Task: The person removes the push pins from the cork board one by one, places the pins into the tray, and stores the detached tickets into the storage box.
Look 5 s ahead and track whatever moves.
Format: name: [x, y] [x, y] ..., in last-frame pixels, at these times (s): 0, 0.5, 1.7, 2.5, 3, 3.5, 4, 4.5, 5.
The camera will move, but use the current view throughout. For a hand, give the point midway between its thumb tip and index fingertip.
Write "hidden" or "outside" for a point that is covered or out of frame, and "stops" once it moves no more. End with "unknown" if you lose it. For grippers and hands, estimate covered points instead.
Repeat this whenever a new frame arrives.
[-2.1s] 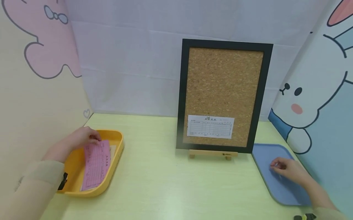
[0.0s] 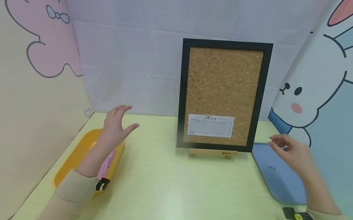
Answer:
left hand: [133, 117] [155, 117] [186, 123] [191, 124] stops
right hand: [269, 142] [258, 131] [214, 122] [210, 118] stops

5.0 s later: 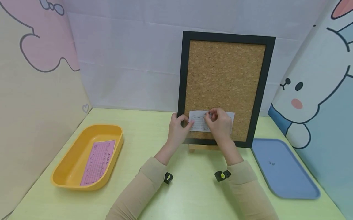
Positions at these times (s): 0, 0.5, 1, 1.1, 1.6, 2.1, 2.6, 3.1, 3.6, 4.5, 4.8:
white paper ticket: [206, 123] [206, 123] [207, 123] [207, 122] [210, 121] [204, 120] [200, 118] [193, 115] [181, 116] [148, 116] [138, 118]
small push pin: [209, 112] [209, 113] [209, 113] [210, 114] [215, 114] [224, 114] [236, 113] [249, 116] [263, 118] [281, 124] [282, 125]
left hand: [190, 123] [191, 123] [191, 123] [191, 123] [189, 123] [185, 123] [181, 122] [173, 119] [159, 116] [124, 107] [114, 104]
right hand: [208, 113] [208, 113] [209, 114] [209, 114] [214, 115] [224, 115] [236, 113] [248, 116] [264, 119] [282, 125] [283, 126]

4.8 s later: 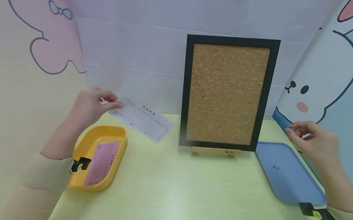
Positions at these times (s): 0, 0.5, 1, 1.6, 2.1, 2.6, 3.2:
white paper ticket: [142, 119] [124, 124] [110, 128] [101, 140] [99, 151] [101, 159] [102, 162]
small push pin: [287, 128] [287, 132] [286, 136] [284, 143] [279, 150] [277, 155] [274, 161]
left hand: [119, 106] [106, 107] [97, 111] [92, 122] [95, 132] [99, 141] [103, 145]
right hand: [288, 130] [288, 133] [287, 138] [283, 145] [278, 152] [275, 157] [273, 163]

